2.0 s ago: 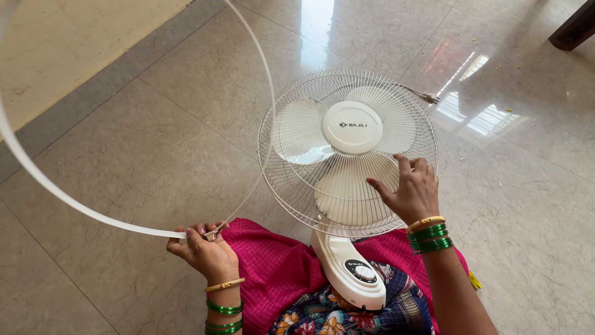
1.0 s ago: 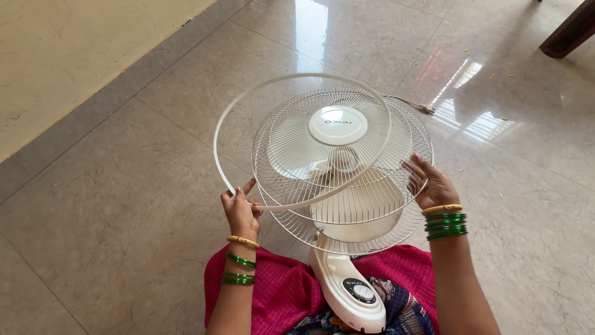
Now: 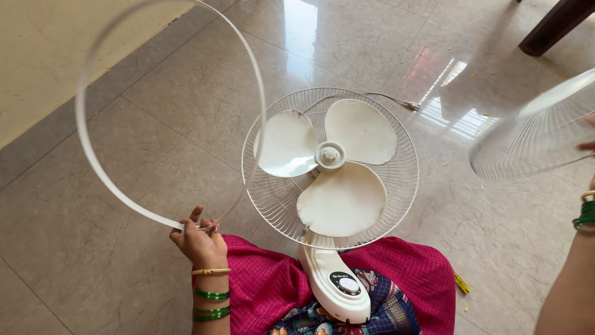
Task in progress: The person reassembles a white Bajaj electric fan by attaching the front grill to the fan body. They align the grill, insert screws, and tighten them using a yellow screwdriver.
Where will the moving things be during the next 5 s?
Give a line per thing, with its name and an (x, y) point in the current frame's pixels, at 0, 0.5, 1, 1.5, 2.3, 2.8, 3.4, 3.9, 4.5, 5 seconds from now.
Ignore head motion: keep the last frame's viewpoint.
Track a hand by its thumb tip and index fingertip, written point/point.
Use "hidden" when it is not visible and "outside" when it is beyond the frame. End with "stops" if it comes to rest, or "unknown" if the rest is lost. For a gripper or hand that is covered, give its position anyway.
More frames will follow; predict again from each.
left hand: (188, 220)/(183, 221) (189, 225)/(185, 227) (187, 226)/(180, 228) (195, 226)/(191, 228) (285, 221)/(278, 218) (280, 222)/(273, 218) (275, 221)/(267, 214) (298, 241)/(273, 206) (324, 254)/(324, 236) (315, 247)/(314, 236)
right hand: (591, 103)/(586, 104) (423, 231)/(426, 224) (440, 255)/(449, 243) (423, 253)/(435, 239) (423, 197)/(434, 181) (421, 206)/(429, 190) (410, 207)/(418, 192) (374, 249)/(390, 224) (334, 260)/(335, 248) (333, 249)/(340, 229)

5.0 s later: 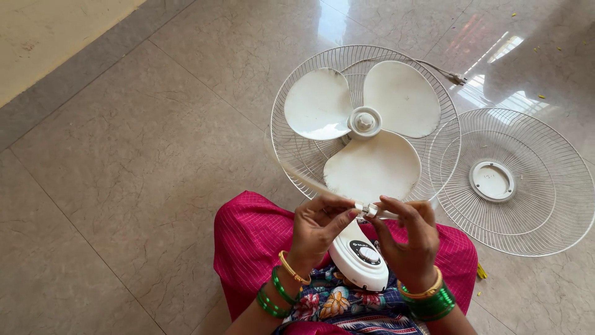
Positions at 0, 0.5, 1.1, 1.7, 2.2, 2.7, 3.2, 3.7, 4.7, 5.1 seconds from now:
left hand: (352, 213)/(351, 202) (353, 219)/(354, 209) (350, 218)/(352, 210) (344, 225)/(346, 210) (343, 219)/(343, 211) (339, 225)/(349, 212) (340, 220)/(339, 212) (346, 224)/(344, 212) (341, 216)/(335, 203) (343, 215)/(350, 209)
right hand: (370, 217)/(383, 197) (367, 218)/(368, 208) (358, 223)/(363, 213) (357, 225)/(360, 213) (354, 227)/(357, 215) (356, 227)/(356, 215) (356, 230)/(355, 214) (353, 230)/(353, 218) (355, 223)/(359, 211) (357, 222)/(359, 208)

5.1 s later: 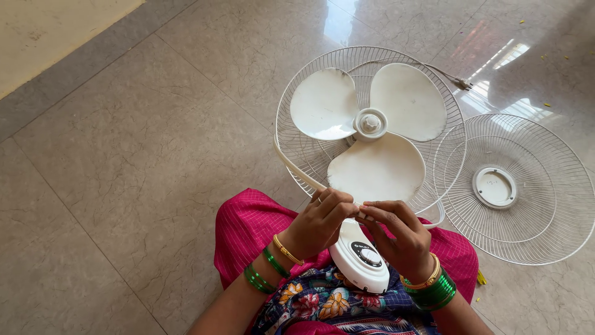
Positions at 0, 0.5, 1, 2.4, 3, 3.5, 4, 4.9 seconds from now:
left hand: (348, 214)/(356, 208) (361, 205)/(362, 202) (353, 220)/(363, 205) (362, 218)/(364, 212) (354, 217)/(363, 212) (358, 213)/(365, 207) (360, 215)/(365, 209) (353, 213)/(363, 208)
right hand: (362, 221)/(365, 207) (371, 212)/(374, 200) (377, 217)/(377, 206) (374, 221)/(376, 211) stops

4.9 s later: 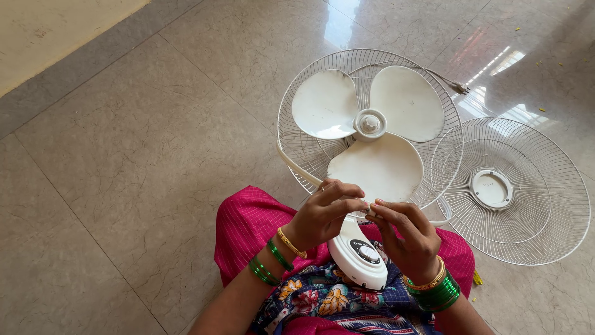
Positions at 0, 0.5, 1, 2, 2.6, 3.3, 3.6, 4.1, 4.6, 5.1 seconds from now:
left hand: (354, 208)/(364, 203) (353, 212)/(365, 206) (361, 211)/(361, 203) (358, 208)/(366, 206) (358, 211)/(361, 197) (366, 209)/(352, 203) (355, 211)/(352, 196) (361, 208)/(358, 203) (353, 212)/(353, 196) (359, 211)/(357, 205)

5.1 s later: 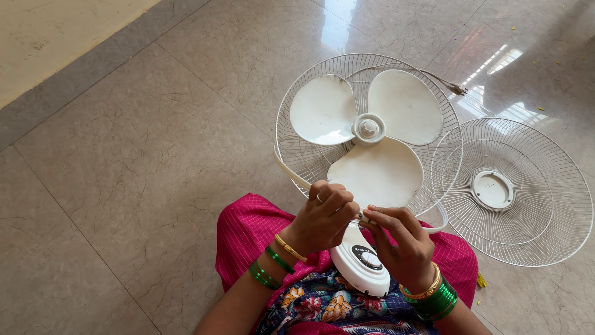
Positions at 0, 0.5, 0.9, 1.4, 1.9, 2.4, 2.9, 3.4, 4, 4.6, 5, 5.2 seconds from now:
left hand: (357, 215)/(355, 209) (357, 223)/(354, 204) (356, 215)/(355, 209) (348, 205)/(342, 199) (349, 211)/(357, 208) (357, 200)/(346, 203) (352, 207)/(357, 203) (341, 201)/(337, 201) (351, 199)/(362, 209) (356, 193)/(363, 208) (348, 191)/(359, 201) (360, 198)/(369, 200)
right hand: (367, 222)/(368, 210) (372, 219)/(374, 207) (369, 220)/(371, 209) (368, 217)/(371, 205) (369, 217)/(371, 206) (366, 216)/(369, 205) (369, 216)/(373, 204) (369, 213)/(374, 202) (373, 210)/(375, 198) (379, 210)/(377, 194) (385, 209)/(384, 205) (379, 210)/(396, 207)

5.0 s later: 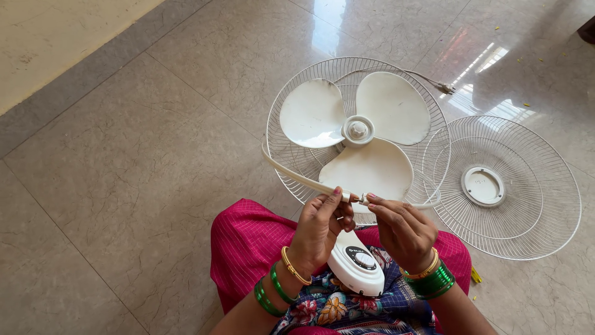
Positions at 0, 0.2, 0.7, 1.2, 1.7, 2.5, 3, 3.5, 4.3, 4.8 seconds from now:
left hand: (338, 192)/(349, 201) (350, 198)/(359, 200) (334, 190)/(342, 192) (336, 206)/(342, 207) (242, 188)/(244, 191) (261, 187)/(269, 196) (269, 176)/(279, 185) (277, 175)/(281, 183) stops
right hand: (375, 208)/(373, 204) (368, 209)/(384, 206) (449, 217)/(448, 207) (435, 203)/(432, 211) (537, 187)/(529, 171) (513, 160)/(494, 170) (507, 160)/(486, 169) (501, 162)/(482, 173) (504, 173)/(486, 184) (502, 198)/(487, 208)

